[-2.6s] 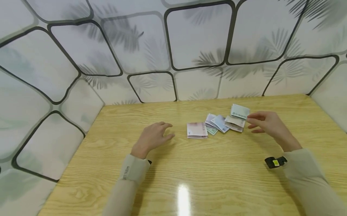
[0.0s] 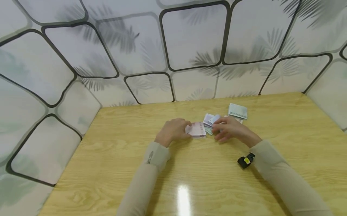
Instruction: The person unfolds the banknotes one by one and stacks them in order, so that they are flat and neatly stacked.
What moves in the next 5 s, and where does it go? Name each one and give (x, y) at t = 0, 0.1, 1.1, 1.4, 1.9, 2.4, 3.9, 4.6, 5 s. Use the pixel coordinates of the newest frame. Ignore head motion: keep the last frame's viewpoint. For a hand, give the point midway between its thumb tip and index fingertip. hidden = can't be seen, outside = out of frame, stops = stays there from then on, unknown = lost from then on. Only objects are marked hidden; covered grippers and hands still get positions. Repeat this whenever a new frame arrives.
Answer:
pink 100 banknote: (197, 130) (196, 130) (192, 125) (194, 125) (195, 120) (192, 124) (179, 135) (175, 142) (179, 141)
left hand: (191, 130) (190, 130) (175, 118) (176, 118) (178, 122) (175, 124) (163, 134) (159, 138) (157, 130)
right hand: (213, 126) (212, 127) (207, 130) (210, 126) (215, 117) (210, 123) (197, 135) (194, 140) (200, 134)

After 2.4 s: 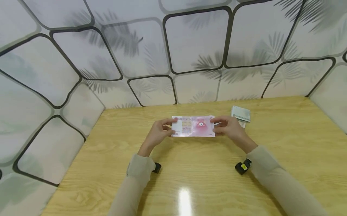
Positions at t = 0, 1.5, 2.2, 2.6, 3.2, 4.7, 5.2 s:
pink 100 banknote: (194, 127) (181, 137) (176, 144) (175, 141) stops
left hand: (177, 126) (165, 136) (161, 140) (159, 132) (171, 127) (191, 122) (198, 121)
right hand: (211, 126) (199, 137) (196, 143) (202, 137) (215, 127) (238, 116) (244, 115)

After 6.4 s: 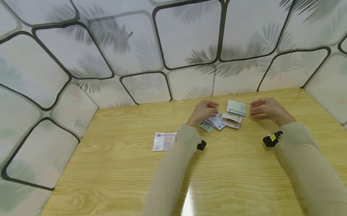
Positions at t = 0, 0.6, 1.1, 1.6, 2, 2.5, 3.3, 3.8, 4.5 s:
green 50 banknote: (237, 108) (237, 108) (234, 107) (235, 107) (233, 106) (231, 104) (229, 103) (231, 102) (223, 99)
left hand: (218, 107) (225, 104) (227, 106) (227, 106) (227, 104) (224, 102) (218, 101) (220, 98) (212, 96)
right hand: (251, 106) (248, 103) (245, 104) (243, 103) (241, 101) (238, 99) (237, 100) (232, 98) (230, 95)

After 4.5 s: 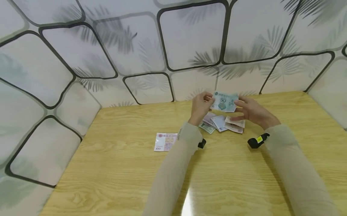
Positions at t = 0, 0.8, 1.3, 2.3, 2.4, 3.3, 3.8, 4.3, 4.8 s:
green 50 banknote: (225, 102) (221, 104) (217, 105) (210, 110) (209, 111) (202, 118) (195, 122) (191, 125) (186, 129)
left hand: (214, 98) (203, 100) (198, 104) (189, 108) (188, 109) (181, 117) (174, 122) (171, 124) (165, 128)
right hand: (232, 97) (234, 100) (235, 103) (229, 108) (228, 109) (222, 115) (216, 120) (212, 123) (206, 127)

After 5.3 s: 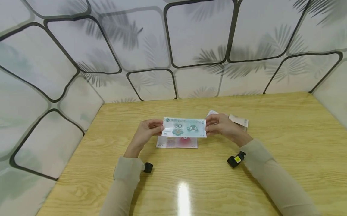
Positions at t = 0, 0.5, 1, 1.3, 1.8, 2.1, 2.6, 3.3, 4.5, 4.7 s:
green 50 banknote: (184, 127) (178, 132) (178, 135) (177, 137) (180, 138) stops
left hand: (164, 125) (160, 130) (160, 133) (159, 134) (159, 129) (166, 123) (174, 120) (185, 118) (204, 118) (206, 117)
right hand: (204, 126) (198, 130) (197, 130) (197, 131) (204, 122) (217, 114) (230, 109) (241, 108) (250, 114) (252, 114)

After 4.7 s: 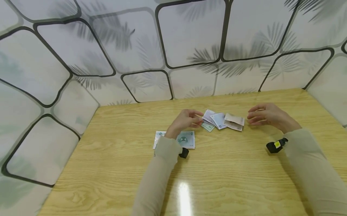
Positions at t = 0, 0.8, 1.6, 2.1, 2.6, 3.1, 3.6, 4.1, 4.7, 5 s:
brown 20 banknote: (234, 122) (234, 122) (234, 122) (234, 122) (236, 122) (238, 119) (238, 112) (232, 112) (226, 111) (223, 112)
left hand: (202, 117) (208, 113) (221, 113) (228, 116) (230, 116) (230, 107) (220, 105) (213, 106) (206, 108) (203, 110)
right hand: (248, 113) (248, 113) (247, 115) (247, 115) (246, 115) (245, 114) (246, 114) (245, 112) (244, 110) (241, 109)

